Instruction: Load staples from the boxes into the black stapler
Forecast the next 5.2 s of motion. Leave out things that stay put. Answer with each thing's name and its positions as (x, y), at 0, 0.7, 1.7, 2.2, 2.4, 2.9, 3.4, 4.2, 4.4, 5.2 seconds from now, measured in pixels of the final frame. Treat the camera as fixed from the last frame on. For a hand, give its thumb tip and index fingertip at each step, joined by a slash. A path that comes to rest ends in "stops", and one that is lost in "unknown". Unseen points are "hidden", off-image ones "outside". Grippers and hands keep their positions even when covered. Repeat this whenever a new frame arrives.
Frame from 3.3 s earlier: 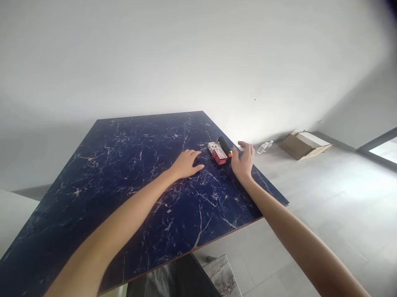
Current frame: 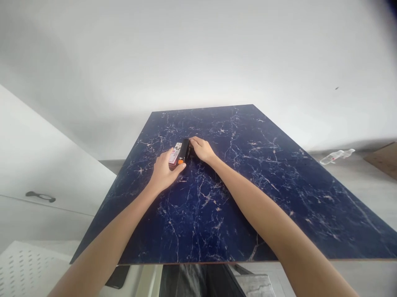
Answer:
black stapler with orange button: (184, 152) (181, 156) (166, 158) stops
red-bordered staple box: (174, 156) (168, 154) (149, 152) (156, 163) (159, 168) stops
white staple box with red corner: hidden hidden (164, 150) (161, 149) (151, 142) (173, 150) (168, 150) (171, 153) stops
silver staple strip: hidden hidden (198, 148) (203, 141) (206, 136) (182, 141) (180, 145) (185, 146) (180, 148) (180, 149)
left hand: (182, 164)/(174, 149) (175, 167)/(173, 152) (146, 152)/(148, 150) (159, 156)/(156, 150) (153, 151)/(145, 145) (168, 157)/(167, 148) (161, 152)/(160, 147) (164, 156)/(166, 152) (161, 157)/(165, 152) (163, 155)/(166, 152)
right hand: (192, 140)/(187, 145) (195, 148)/(189, 145) (201, 142)/(201, 141) (205, 137)/(205, 137) (208, 134)/(208, 136) (180, 150)/(182, 146) (185, 145)/(183, 143) (185, 146)/(185, 142) (183, 147)/(183, 145) (184, 146)/(182, 146)

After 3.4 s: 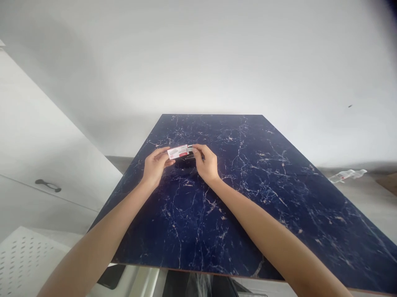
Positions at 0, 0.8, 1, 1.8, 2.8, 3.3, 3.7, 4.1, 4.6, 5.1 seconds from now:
left hand: (170, 153)/(170, 148) (173, 157)/(176, 154) (171, 158)/(175, 154) (173, 156)/(175, 153) (174, 155)/(174, 153) (172, 154)/(175, 152) (175, 153)/(176, 150) (172, 153)/(174, 151) (177, 162)/(177, 151) (168, 155)/(171, 149)
right hand: (196, 149)/(193, 147) (195, 150)/(195, 146) (193, 150)/(193, 149) (194, 150)/(192, 150) (189, 149)/(196, 147) (191, 147)/(189, 147) (189, 148)/(187, 147) (189, 151)/(186, 147) (203, 159)/(204, 146) (194, 151)/(199, 142)

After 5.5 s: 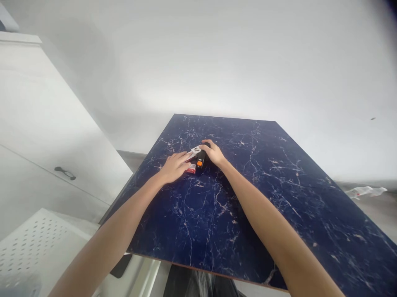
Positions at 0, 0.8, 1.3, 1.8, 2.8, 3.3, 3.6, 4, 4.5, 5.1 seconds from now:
black stapler with orange button: (201, 161) (244, 192) (235, 176) (236, 176) (237, 184) (237, 189) stops
red-bordered staple box: (190, 168) (201, 206) stops
red and white staple box: (195, 163) (218, 188) (211, 179) (210, 176) (229, 184) (222, 178) (225, 183) (216, 171) (231, 184) (223, 184)
small white box with black picture: (195, 151) (239, 179) (230, 170) stops
left hand: (189, 163)/(193, 153) (216, 191)/(220, 183) (210, 189)/(214, 177) (204, 174)/(207, 169) (220, 181)/(218, 177) (213, 174)/(213, 171) (216, 179)/(216, 175) (214, 169)/(211, 168) (223, 182)/(227, 177) (221, 180)/(225, 179)
right hand: (201, 146)/(202, 142) (249, 195)/(246, 179) (240, 181)/(250, 181) (252, 183)/(252, 165) (246, 189)/(245, 175) (250, 186)/(243, 181) (251, 184)/(243, 184) (277, 169)/(273, 163) (254, 181)/(249, 187) (260, 177)/(250, 170)

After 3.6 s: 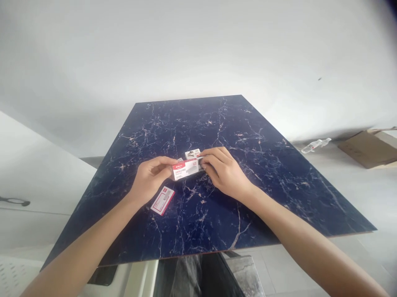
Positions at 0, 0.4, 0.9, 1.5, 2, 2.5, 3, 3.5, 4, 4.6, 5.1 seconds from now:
black stapler with orange button: (195, 172) (195, 172) (195, 172) (195, 172) (191, 166) (191, 165) (191, 165) (189, 165) (189, 164) (190, 166) (196, 170)
red and white staple box: (185, 169) (176, 159) (190, 169) (184, 170) (185, 191) (185, 191) (185, 191) (185, 191) (185, 191) (185, 191) (200, 206)
silver staple strip: hidden (228, 144) hidden hidden hidden (212, 164) (214, 166) hidden hidden hidden hidden
left hand: (174, 168)/(175, 164) (169, 158)/(168, 157) (178, 170)/(182, 163) (176, 167)/(183, 165) (175, 171)/(175, 170) (174, 170)/(176, 165) (173, 171)/(175, 165) (173, 171)/(172, 155) (173, 171)/(173, 157) (175, 175)/(176, 159) (186, 182)/(190, 165)
right hand: (207, 164)/(201, 166) (231, 143)/(228, 138) (207, 161)/(207, 167) (219, 154)/(211, 150) (215, 164)/(216, 151) (209, 171)/(207, 162) (217, 169)/(213, 160) (214, 162)/(211, 161) (211, 166)/(209, 165) (211, 172)/(209, 149) (202, 191)/(202, 188)

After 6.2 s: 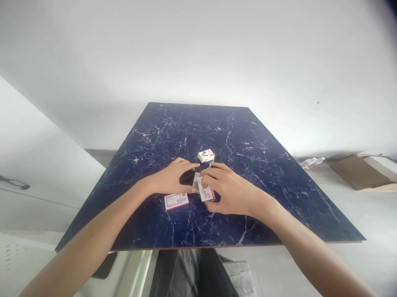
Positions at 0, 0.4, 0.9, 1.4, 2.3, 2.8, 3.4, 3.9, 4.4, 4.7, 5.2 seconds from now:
black stapler with orange button: (214, 163) (215, 169) (217, 177) (216, 175) (212, 174) (211, 172) (211, 173) (211, 173) (249, 155) (276, 146) (283, 145)
red-bordered staple box: (176, 200) (180, 196) (199, 178) (205, 183) (201, 181) (202, 180) (202, 180) (203, 183) (244, 165) (270, 150) (275, 150)
red and white staple box: (205, 188) (200, 182) (207, 183) (204, 191) (204, 191) (204, 191) (204, 191) (203, 193) (246, 173) (268, 155) (273, 155)
white staple box with red corner: (196, 182) (203, 194) (203, 194) (203, 194) (203, 194) (203, 194) (203, 194) (204, 196) (245, 176) (267, 158) (272, 159)
small white box with black picture: (206, 156) (206, 156) (206, 156) (206, 156) (206, 156) (206, 156) (201, 152) (199, 166) (240, 155) (265, 144) (263, 142)
left hand: (194, 190)/(200, 165) (172, 205)/(192, 188) (202, 188)/(207, 168) (204, 198)/(210, 175) (197, 195)/(206, 171) (197, 167)/(205, 152) (200, 161)/(206, 153) (196, 185)/(198, 156) (245, 179)/(238, 145) (276, 165)/(263, 135) (209, 162)/(204, 166)
right hand: (210, 197)/(207, 191) (198, 196)/(201, 184) (216, 169)/(216, 166) (215, 171)/(214, 161) (215, 172)/(212, 156) (213, 170)/(213, 154) (210, 173)/(210, 157) (210, 171)/(208, 160) (252, 159)/(252, 152) (287, 146)/(285, 146) (215, 154)/(217, 159)

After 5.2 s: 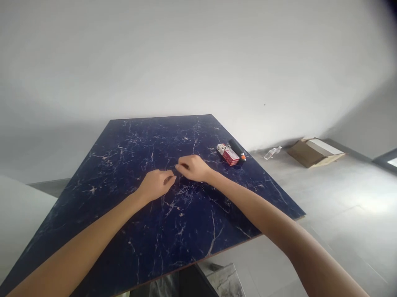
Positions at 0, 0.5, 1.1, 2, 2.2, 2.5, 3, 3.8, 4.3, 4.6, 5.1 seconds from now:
black stapler with orange button: (237, 149) (237, 149) (237, 149) (238, 150) (238, 150) (221, 154) (138, 171) stops
red-bordered staple box: (231, 155) (231, 155) (231, 155) (232, 155) (232, 155) (213, 155) (130, 166) (125, 166) (124, 165) (126, 164) (128, 163)
red and white staple box: (230, 160) (230, 160) (230, 160) (232, 160) (232, 160) (214, 163) hidden hidden hidden hidden hidden
white staple box with red corner: (231, 163) (231, 163) (231, 163) (232, 164) (232, 164) (214, 166) hidden hidden hidden hidden hidden
small white box with black picture: (222, 148) (222, 148) (222, 148) (222, 148) (223, 149) (209, 148) (154, 154) (123, 162) (126, 160) stops
left hand: (176, 177)/(172, 182) (173, 179)/(170, 183) (173, 179)/(171, 181) (167, 178)/(171, 173) (144, 178)/(149, 167) (137, 172)/(141, 164) (129, 168)/(131, 164) (126, 179)/(127, 162) (120, 176)/(122, 162) (117, 172)/(121, 165) (122, 167)/(125, 165)
right hand: (179, 169)/(183, 173) (175, 179)/(178, 185) (174, 179)/(178, 184) (221, 137)/(222, 133) (229, 145)/(234, 147) (215, 149)/(219, 153) (139, 154)/(147, 165) (146, 154)/(139, 156) (154, 158)/(147, 156) (167, 158)/(157, 158) (162, 163)/(151, 163)

